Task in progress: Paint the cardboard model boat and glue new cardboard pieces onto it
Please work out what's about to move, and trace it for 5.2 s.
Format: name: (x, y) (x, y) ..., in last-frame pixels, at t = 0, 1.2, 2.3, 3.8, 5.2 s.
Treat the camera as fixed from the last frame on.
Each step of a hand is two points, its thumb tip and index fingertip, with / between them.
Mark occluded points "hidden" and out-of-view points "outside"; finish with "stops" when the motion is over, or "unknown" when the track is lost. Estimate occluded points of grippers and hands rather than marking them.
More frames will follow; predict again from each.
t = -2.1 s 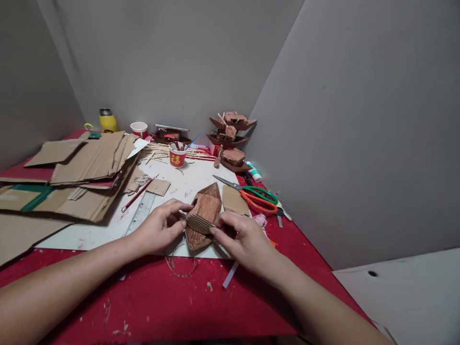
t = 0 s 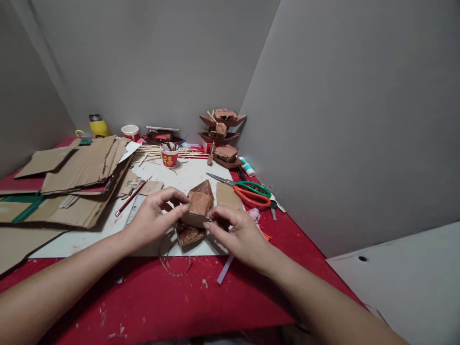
small rounded corrugated cardboard piece: (194, 219) (193, 225) (192, 225) (195, 229) (194, 225)
left hand: (188, 206)/(189, 207) (183, 204)/(194, 199) (183, 207)/(197, 207) (189, 218)/(194, 202) (190, 218)/(189, 220)
right hand: (207, 223)/(211, 229) (205, 224)/(212, 235) (201, 226)/(212, 235) (204, 232)/(211, 241) (244, 198)/(244, 192)

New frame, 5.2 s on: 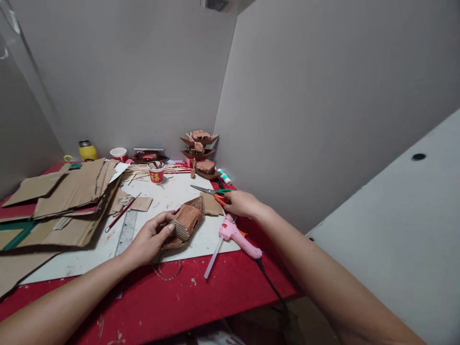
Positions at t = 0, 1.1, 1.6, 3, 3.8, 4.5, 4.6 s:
small rounded corrugated cardboard piece: (181, 230) (162, 215) hidden (157, 271) stops
pink hot glue gun: (236, 237) (262, 225) hidden (202, 260) (211, 261) (220, 264) (222, 264)
left hand: (177, 224)/(177, 227) (159, 212)/(155, 211) unknown
right hand: (223, 205)/(223, 200) (266, 231)/(263, 223) unknown

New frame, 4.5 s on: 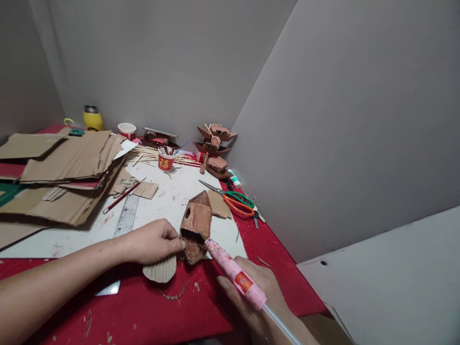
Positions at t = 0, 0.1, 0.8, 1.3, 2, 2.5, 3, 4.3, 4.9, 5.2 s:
small rounded corrugated cardboard piece: (160, 268) (160, 269) (160, 268) (160, 268) (160, 268) (160, 268) (162, 256) (198, 233) stops
pink hot glue gun: (235, 273) (237, 274) (245, 277) (246, 281) (242, 280) (236, 275) (267, 241) (256, 230) stops
left hand: (188, 247)/(167, 254) (189, 247)/(168, 254) (190, 247)/(168, 253) (188, 247)/(168, 254) (189, 248)/(168, 253) (191, 246)/(168, 254) (183, 237)/(168, 242) (185, 215)/(189, 220) (184, 214)/(188, 223) (185, 215)/(185, 226)
right hand: (219, 275)/(223, 280) (221, 277)/(217, 269) (229, 279)/(238, 293) (230, 283)/(237, 296) (228, 281)/(239, 296) (222, 277)/(229, 288) (256, 243)/(259, 248) (215, 233)/(214, 240) (210, 233)/(211, 241) (211, 234)/(214, 246)

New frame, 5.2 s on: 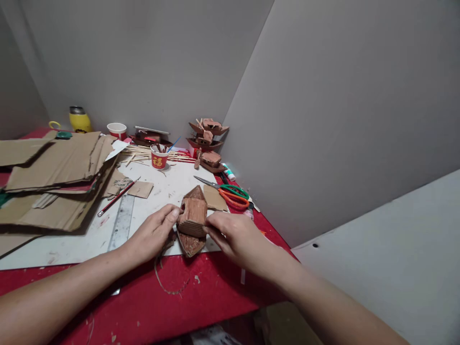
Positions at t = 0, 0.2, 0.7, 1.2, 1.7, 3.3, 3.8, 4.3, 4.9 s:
brown painted cardboard model boat: (193, 218) (193, 219) (194, 220) (196, 220) (197, 220) (210, 217) (210, 282) (194, 284) (197, 292)
small rounded corrugated cardboard piece: (192, 229) (191, 229) (193, 232) (195, 232) (196, 231) (216, 236) outside (204, 328) outside
left hand: (180, 212)/(182, 223) (181, 211)/(182, 224) (183, 215)/(184, 227) (187, 220)/(188, 225) (185, 221)/(187, 223) (199, 216)/(195, 203) (183, 289)/(199, 251) (174, 274)/(202, 260) (191, 275)/(202, 262)
right hand: (208, 229)/(212, 240) (207, 229)/(213, 240) (205, 229)/(207, 238) (206, 230)/(212, 235) (204, 227)/(212, 234) (210, 241)/(228, 188) (219, 315)/(263, 244) outside/(254, 343) (236, 342)/outside

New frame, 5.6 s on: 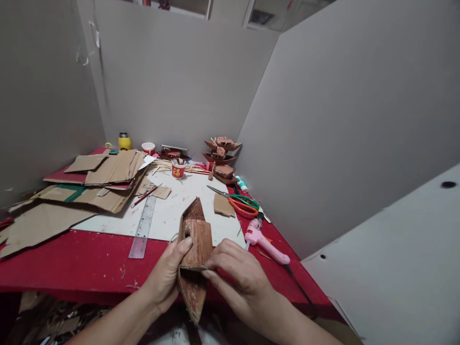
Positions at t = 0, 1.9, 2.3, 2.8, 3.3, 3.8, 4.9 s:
brown painted cardboard model boat: (195, 254) (215, 267) (207, 269) (204, 268) (194, 250) (189, 242) (188, 248)
small rounded corrugated cardboard piece: (194, 268) (218, 306) (213, 301) (208, 295) (196, 260) (187, 248) (190, 257)
right hand: (208, 268)/(205, 279) (199, 314)/(221, 237) (199, 302)/(215, 234) (197, 296)/(210, 233) (193, 274)/(207, 206) (222, 244)/(223, 219) (198, 251)/(202, 262)

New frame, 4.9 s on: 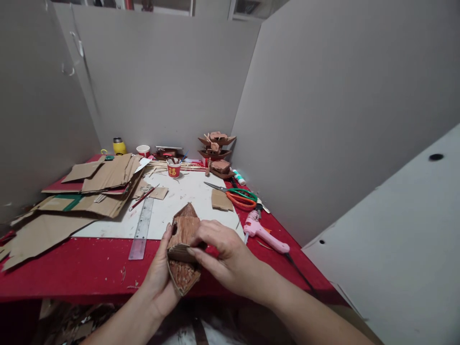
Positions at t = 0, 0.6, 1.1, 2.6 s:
brown painted cardboard model boat: (184, 245) (187, 252) (189, 260) (149, 195)
small rounded corrugated cardboard piece: (183, 254) (189, 261) (192, 270) (147, 201)
left hand: (177, 227)/(193, 227) (178, 231)/(194, 228) (182, 239)/(199, 240) (136, 183)/(159, 187)
right hand: (191, 248)/(194, 257) (187, 267)/(183, 227) (185, 271)/(182, 227) unknown

